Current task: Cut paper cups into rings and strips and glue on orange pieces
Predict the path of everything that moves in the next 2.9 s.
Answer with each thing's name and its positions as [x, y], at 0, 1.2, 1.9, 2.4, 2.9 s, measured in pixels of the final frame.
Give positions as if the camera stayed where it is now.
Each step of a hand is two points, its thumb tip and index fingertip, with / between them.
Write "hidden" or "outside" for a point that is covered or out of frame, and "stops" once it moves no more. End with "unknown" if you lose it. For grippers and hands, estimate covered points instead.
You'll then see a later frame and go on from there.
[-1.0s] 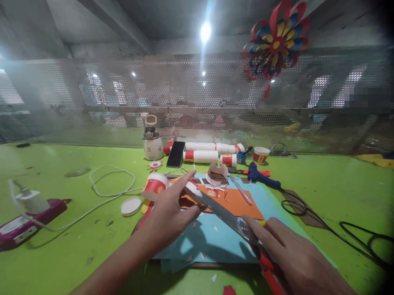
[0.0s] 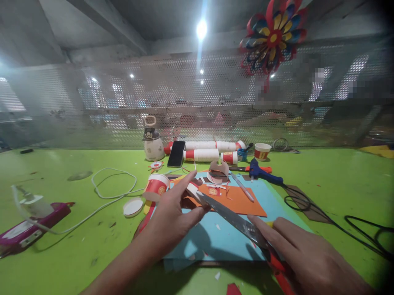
scissors with red and yellow handles: [254, 234] [253, 233] [262, 207] [238, 199] [261, 192]
shallow cut paper cup base: [195, 194] [196, 198] [209, 212] [215, 222] [206, 222]
left hand: [206, 207]/[195, 172] [206, 209]/[204, 179] [213, 229]/[219, 197] [215, 240]/[230, 200] [217, 241]/[216, 208]
right hand: [271, 250]/[251, 221] [271, 252]/[248, 226] [256, 227]/[243, 215] [223, 219]/[217, 202] [251, 217]/[241, 198]

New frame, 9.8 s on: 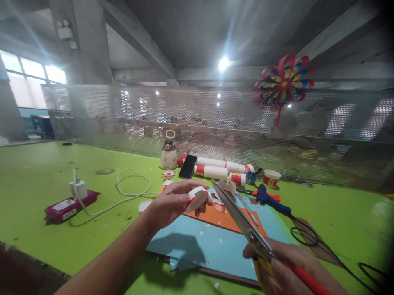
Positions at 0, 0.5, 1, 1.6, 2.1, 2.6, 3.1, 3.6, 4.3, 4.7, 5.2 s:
scissors with red and yellow handles: hidden [260, 228] [256, 231] [251, 236] [253, 237] [252, 223] [255, 218] [260, 218] [258, 225] [260, 236] [277, 229]
shallow cut paper cup base: [197, 198] [202, 199] [204, 197] [202, 194] [200, 190] [202, 190] [207, 195] [238, 231] [235, 236] [235, 236] [217, 201]
left hand: [190, 200]/[207, 189] [198, 213]/[210, 185] [206, 213]/[212, 185] [208, 211]/[207, 185] [208, 200]/[204, 182] [209, 203]/[201, 184] [214, 211]/[206, 178] [239, 255]/[242, 213] [224, 218]/[238, 227] [232, 228]/[253, 239] [212, 206]/[222, 192]

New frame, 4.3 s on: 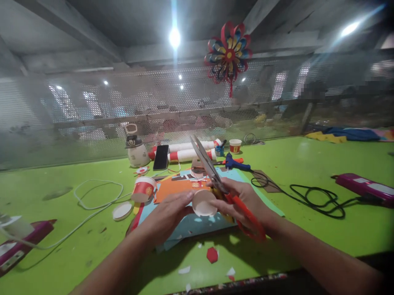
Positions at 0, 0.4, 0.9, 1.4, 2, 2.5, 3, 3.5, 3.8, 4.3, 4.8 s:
scissors with red and yellow handles: [220, 188] [222, 196] [230, 186] [212, 208] [214, 208] [215, 208] [213, 207] [214, 209] [211, 208] [212, 203] [212, 203]
shallow cut paper cup base: [205, 203] [203, 204] [183, 180] [164, 170] [170, 172] [171, 172] [171, 172] [171, 173] [171, 173] stops
left hand: [194, 193]/[207, 196] [199, 199]/[217, 200] [179, 187]/[187, 171] [159, 170]/[165, 159] [167, 176]/[171, 162] [168, 176]/[172, 162] [169, 175]/[175, 165] [170, 175]/[176, 167] [168, 175]/[174, 167] [165, 178]/[172, 166] [166, 179]/[173, 167]
right hand: [210, 204]/[207, 190] [211, 210]/[208, 199] [225, 201]/[218, 192] [206, 223]/[211, 223] [206, 221]/[205, 217] [206, 221]/[206, 217] [206, 221]/[206, 222] [206, 219]/[207, 222] [204, 217]/[206, 221] [224, 197]/[203, 220] [224, 192]/[204, 221]

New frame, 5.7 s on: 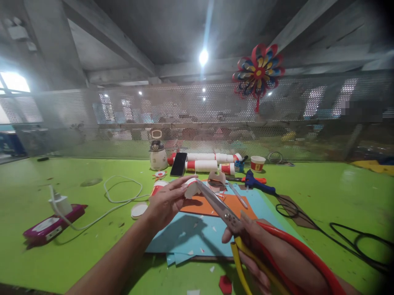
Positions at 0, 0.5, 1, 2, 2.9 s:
scissors with red and yellow handles: [232, 221] [231, 221] [232, 222] [228, 230] [231, 232]
left hand: [188, 187]/[196, 178] [188, 186]/[196, 178] [189, 189]/[196, 176] [189, 194]/[189, 174] [196, 198]/[193, 173]
right hand: [236, 214]/[221, 235] [237, 209]/[223, 242] [242, 206]/[221, 222] [228, 241]/[215, 239] [221, 246]/[215, 236]

